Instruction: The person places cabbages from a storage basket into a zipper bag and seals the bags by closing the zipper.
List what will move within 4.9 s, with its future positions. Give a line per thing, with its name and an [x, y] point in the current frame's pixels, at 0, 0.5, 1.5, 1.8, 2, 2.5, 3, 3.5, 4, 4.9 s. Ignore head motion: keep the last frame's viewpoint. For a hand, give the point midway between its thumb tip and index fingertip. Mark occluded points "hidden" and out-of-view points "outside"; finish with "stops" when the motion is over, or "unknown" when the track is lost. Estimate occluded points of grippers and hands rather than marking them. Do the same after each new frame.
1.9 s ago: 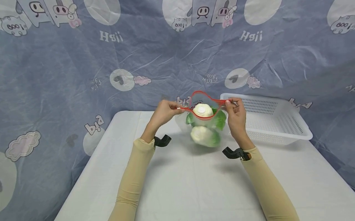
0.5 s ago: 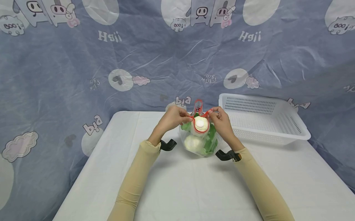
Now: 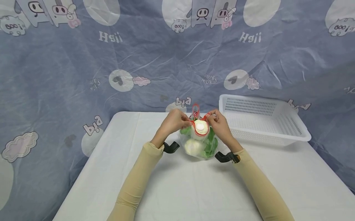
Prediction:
clear red-zipper bag of cabbages: [199, 136] [199, 125] [188, 124] [181, 124] [180, 125] [184, 128] [186, 129] [182, 126] [179, 127] [179, 128]
left hand: [195, 124] [182, 113] [170, 97] [172, 95] [178, 98] [190, 104] [193, 105] [177, 97] [166, 93] [166, 93]
right hand: [211, 116] [227, 104] [225, 109] [222, 109] [219, 106] [193, 106] [193, 107] [197, 110] [205, 116] [205, 124]

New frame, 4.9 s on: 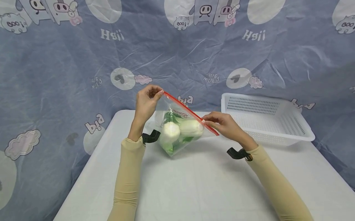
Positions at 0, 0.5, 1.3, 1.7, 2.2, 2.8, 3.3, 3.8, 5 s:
clear red-zipper bag of cabbages: [181, 127] [179, 128] [182, 129] [185, 130] [185, 130] [183, 129] [188, 130] [187, 129] [184, 128]
left hand: [167, 91] [167, 92] [172, 93] [174, 94] [173, 94] [173, 93] [180, 96] [176, 94] [170, 91]
right hand: [208, 123] [207, 125] [209, 127] [213, 126] [213, 126] [213, 127] [219, 126] [218, 123] [215, 125]

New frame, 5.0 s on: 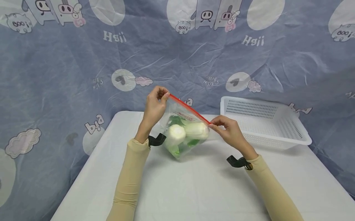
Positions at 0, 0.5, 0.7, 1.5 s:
left hand: [171, 93] [165, 95] [168, 105] [214, 160]
right hand: [215, 127] [216, 125] [213, 122] [212, 110]

